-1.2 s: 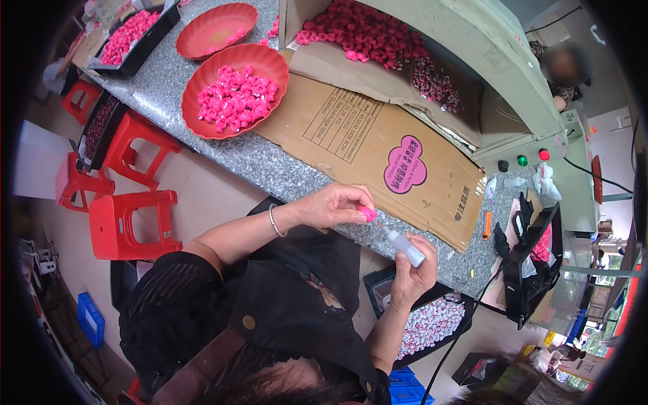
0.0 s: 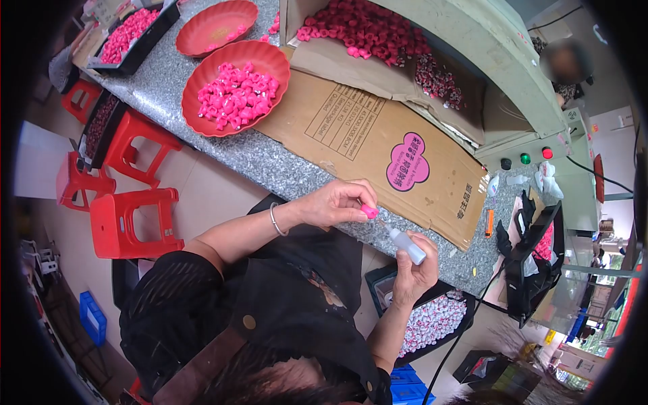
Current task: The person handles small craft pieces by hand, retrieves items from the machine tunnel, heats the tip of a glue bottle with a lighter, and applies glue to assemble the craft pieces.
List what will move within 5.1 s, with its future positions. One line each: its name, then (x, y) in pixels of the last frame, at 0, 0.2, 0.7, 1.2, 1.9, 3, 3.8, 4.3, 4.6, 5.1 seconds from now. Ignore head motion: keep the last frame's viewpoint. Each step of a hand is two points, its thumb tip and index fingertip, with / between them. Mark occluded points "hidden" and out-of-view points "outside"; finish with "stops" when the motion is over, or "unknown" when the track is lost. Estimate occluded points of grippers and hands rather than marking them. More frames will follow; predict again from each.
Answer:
pink plastic craft piece: (370, 212) (370, 211) (369, 211) (369, 212) (369, 214) (371, 216) (370, 208) (369, 204) (367, 187) (371, 168)
small translucent glue bottle: (408, 247) (408, 247) (407, 246) (406, 245) (404, 245) (405, 246) (408, 247) (441, 243) (473, 223) (465, 220)

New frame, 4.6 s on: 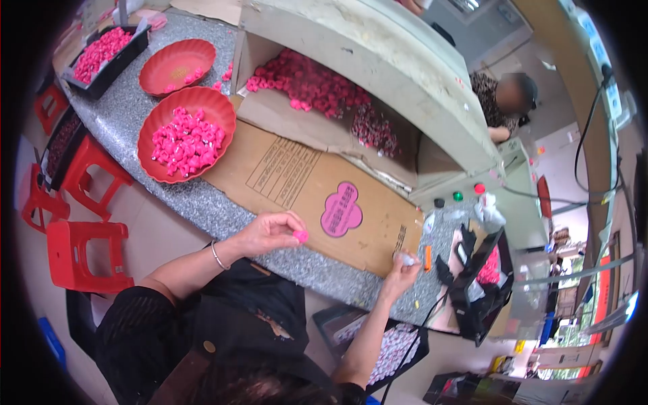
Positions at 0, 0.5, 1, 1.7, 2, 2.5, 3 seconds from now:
pink plastic craft piece: (301, 236) (303, 219) (295, 206) (301, 221) (300, 226) (298, 229) (305, 237)
tiny metallic craft piece: hidden hidden (376, 149) (361, 187) (353, 207) (339, 243) (334, 237)
left hand: (296, 245)/(301, 236) (297, 228)/(303, 219) (290, 215)/(295, 206) (296, 227)/(302, 221) (295, 231)/(301, 226) (295, 234)/(301, 229) (300, 241)/(308, 236)
right hand: (398, 256)/(407, 254) (381, 187)/(382, 183) (377, 155)/(376, 151) (353, 241)/(349, 234) (349, 247)/(346, 241) (344, 247)/(342, 242) (340, 244)/(338, 238)

